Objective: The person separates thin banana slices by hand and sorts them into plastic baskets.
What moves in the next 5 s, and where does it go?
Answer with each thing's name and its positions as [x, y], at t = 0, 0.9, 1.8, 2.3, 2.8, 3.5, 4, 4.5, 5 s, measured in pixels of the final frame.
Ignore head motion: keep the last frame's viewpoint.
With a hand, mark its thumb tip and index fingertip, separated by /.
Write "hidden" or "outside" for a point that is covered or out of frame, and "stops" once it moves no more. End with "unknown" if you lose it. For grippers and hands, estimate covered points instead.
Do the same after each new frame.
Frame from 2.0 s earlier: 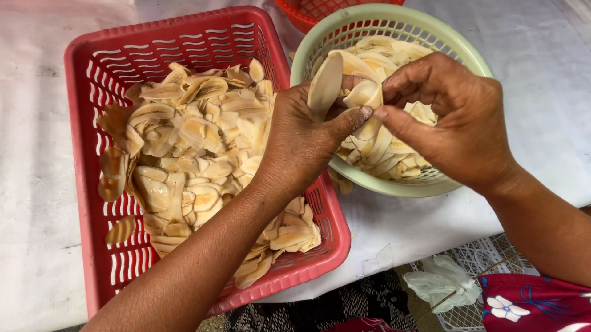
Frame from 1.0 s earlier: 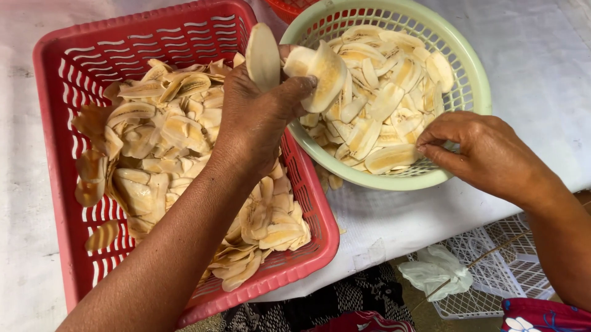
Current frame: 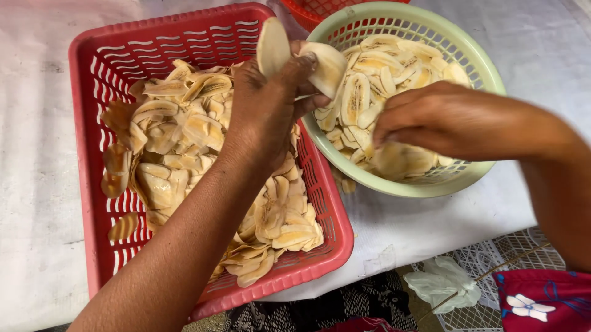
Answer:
flat oval banana slice: [273, 48] [278, 57] [263, 33] [288, 45] [362, 73] hidden hidden hidden hidden
broad banana slice with yellow center: [392, 157] [370, 159] stops
long pale banana slice: hidden hidden [388, 130] [348, 135] [348, 135] [348, 135] [348, 135] hidden hidden
narrow streaked banana slice: hidden hidden hidden hidden hidden hidden [284, 113] [288, 97] [343, 101]
left hand: [307, 58]/[312, 55] [320, 72]/[320, 55] [289, 37]/[308, 38] [311, 58]/[330, 67] [322, 105]/[324, 113] [260, 141]/[258, 139] [277, 139]/[264, 130] [271, 129]/[282, 110] [249, 115]/[259, 103]
right hand: [391, 142]/[378, 142] [389, 72]/[372, 60] [400, 110]/[382, 108] [348, 88]/[331, 77] [391, 53]/[391, 46] [335, 99]/[328, 94] [327, 102]/[315, 80] [309, 79]/[308, 69] [353, 78]/[346, 74]

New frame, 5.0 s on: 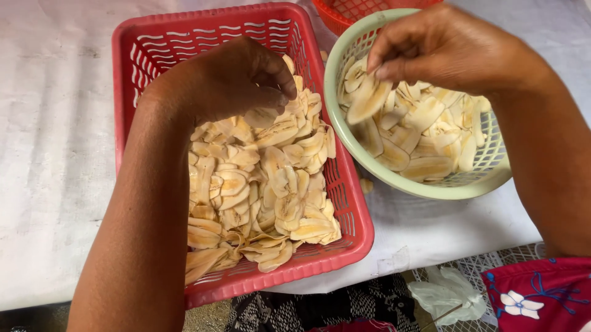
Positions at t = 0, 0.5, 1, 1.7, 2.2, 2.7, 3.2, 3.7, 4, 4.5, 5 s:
narrow streaked banana slice: [368, 100] [372, 132] stops
clump of small banana slices: hidden hidden hidden [298, 79] [297, 81] [299, 79] [289, 49] [299, 55] [309, 55] [310, 50] [280, 36]
small oval banana slice: hidden hidden hidden hidden hidden [323, 27] [362, 66] stops
curled pale banana slice: hidden hidden hidden hidden hidden hidden hidden hidden hidden [331, 48] [349, 28]
left hand: [277, 107]/[286, 98] [274, 108]/[292, 93] [321, 155]/[313, 137] [291, 55]/[295, 52] [304, 79]/[296, 43] [302, 88]/[294, 51] [282, 47]/[282, 28] [295, 55]/[297, 38] [305, 53]/[308, 36] [309, 44]/[312, 39] [273, 13]/[276, 16]
right hand: [378, 79]/[371, 74] [352, 82]/[345, 76] [344, 118]/[334, 99] [322, 95]/[324, 65] [317, 90]/[312, 68] [339, 20]/[337, 20] [370, 58]/[367, 53] [375, 53]/[365, 49] [379, 33]/[365, 27] [342, 59]/[347, 42] [368, 38]/[363, 30]

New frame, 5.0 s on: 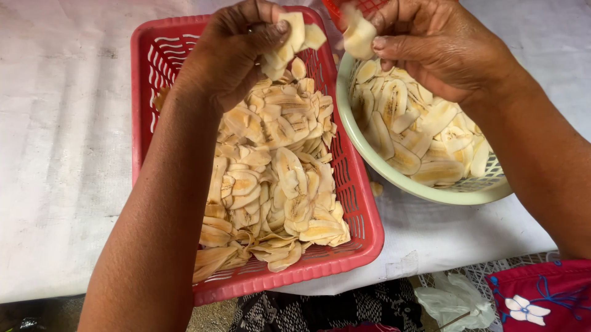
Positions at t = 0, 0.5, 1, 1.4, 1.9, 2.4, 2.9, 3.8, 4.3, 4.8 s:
clump of small banana slices: [290, 43] [318, 92] [317, 72] [303, 79] [335, 123] [327, 116] [330, 119] [310, 104] [324, 94] [309, 79]
curled pale banana slice: [358, 37] [342, 53] [373, 29] [378, 131] hidden hidden hidden hidden hidden hidden
left hand: [284, 22]/[287, 24] [337, 70]/[349, 48] [325, 65]/[316, 73] [313, 67]/[297, 80] [351, 113]/[361, 107] [338, 108]/[347, 99] [342, 112]/[350, 96] [319, 94]/[322, 86] [342, 72]/[337, 86] [314, 79]/[317, 42]
right hand: [376, 46]/[372, 38] [372, 44]/[369, 39] [411, 20]/[406, 8] [379, 118]/[370, 115] [395, 64]/[364, 64] [388, 84]/[383, 72] [373, 100]/[364, 90] [384, 98]/[363, 85] [367, 76]/[358, 70] [375, 86]/[368, 81]

